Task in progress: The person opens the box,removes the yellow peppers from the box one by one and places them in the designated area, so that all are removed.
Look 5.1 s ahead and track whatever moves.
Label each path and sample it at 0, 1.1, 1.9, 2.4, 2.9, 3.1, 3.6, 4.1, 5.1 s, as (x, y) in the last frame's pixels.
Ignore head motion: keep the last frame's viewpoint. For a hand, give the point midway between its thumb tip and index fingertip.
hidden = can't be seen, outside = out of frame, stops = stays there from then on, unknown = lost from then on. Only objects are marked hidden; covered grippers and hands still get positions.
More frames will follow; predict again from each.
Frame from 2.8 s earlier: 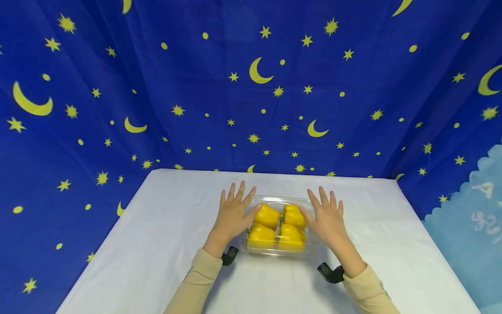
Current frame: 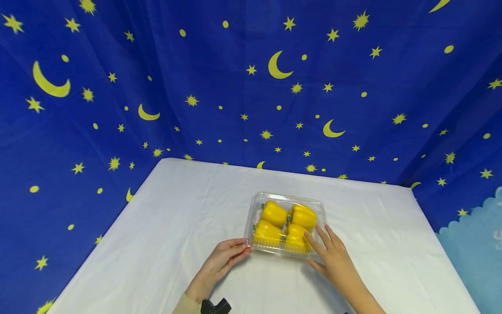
clear plastic clamshell box: (285, 224) (286, 223) (285, 221) (286, 217) (287, 211) stops
right hand: (304, 248) (299, 246) (302, 227) (321, 195) (332, 168) (329, 166) (321, 173) (317, 182) (325, 183)

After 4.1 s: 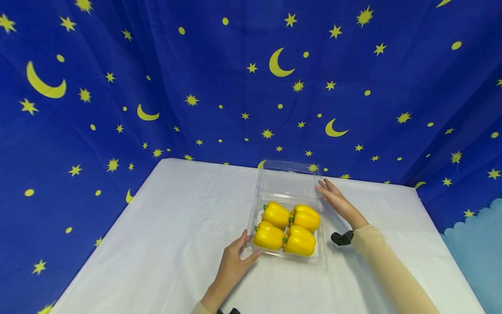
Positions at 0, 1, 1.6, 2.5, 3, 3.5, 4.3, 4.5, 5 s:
yellow bell pepper: (307, 217) (307, 217) (307, 217) (305, 215) (305, 215) (305, 215) (318, 205) (323, 204) (335, 202)
right hand: (319, 182) (327, 184) (317, 198) (303, 213) (302, 214) (302, 214) (318, 202) (323, 200) (336, 199)

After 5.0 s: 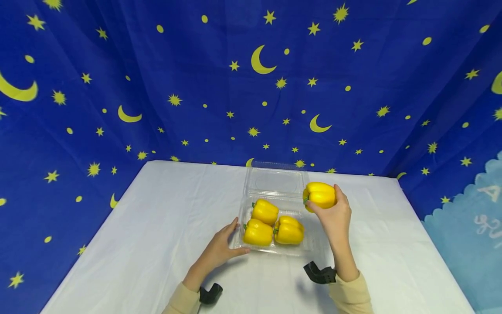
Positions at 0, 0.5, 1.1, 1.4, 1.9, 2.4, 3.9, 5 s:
yellow bell pepper: (320, 196) (332, 195) (337, 196) (336, 198) (336, 200) (333, 204) (336, 211) (339, 213)
right hand: (321, 193) (334, 192) (340, 193) (339, 195) (338, 198) (336, 201) (339, 208) (337, 202)

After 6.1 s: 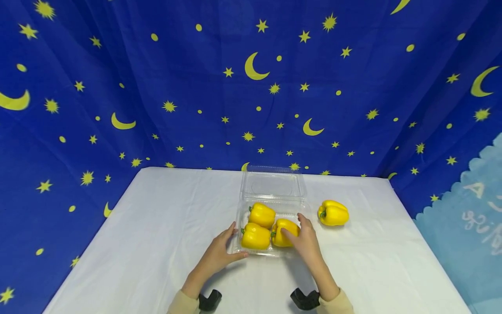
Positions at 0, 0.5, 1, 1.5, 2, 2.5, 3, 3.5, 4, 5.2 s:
yellow bell pepper: (285, 233) (285, 233) (285, 232) (286, 231) (287, 229) (293, 219) (305, 209) (320, 201) (335, 200) (363, 202)
right hand: (290, 222) (285, 229) (282, 231) (285, 232) (287, 228) (294, 217) (305, 208) (321, 200) (336, 199) (367, 202)

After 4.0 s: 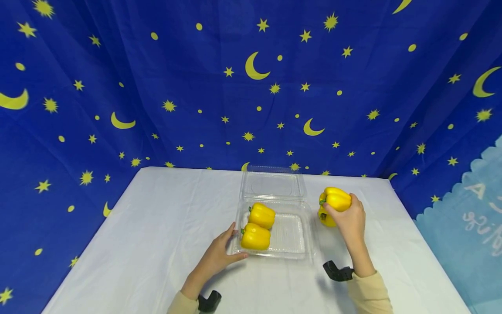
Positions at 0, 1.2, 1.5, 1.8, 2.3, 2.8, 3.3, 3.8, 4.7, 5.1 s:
yellow bell pepper: (336, 201) (364, 203) (365, 206) (364, 210) (363, 214) (364, 215) stops
right hand: (337, 199) (368, 203) (368, 207) (367, 211) (367, 215) (368, 215) (372, 213) (343, 206) (275, 220) (260, 228)

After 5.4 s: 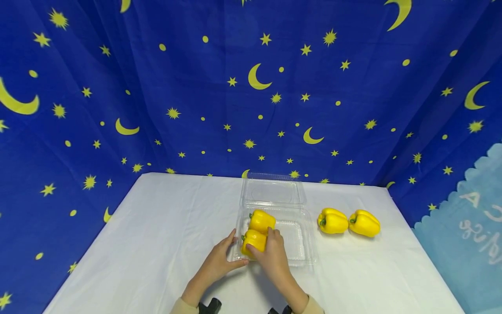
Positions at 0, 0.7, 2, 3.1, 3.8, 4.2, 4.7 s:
yellow bell pepper: (254, 242) (254, 242) (267, 230) (321, 221) (343, 236) (341, 244) (337, 249)
right hand: (255, 238) (252, 243) (265, 229) (321, 220) (343, 234) (342, 241) (340, 246)

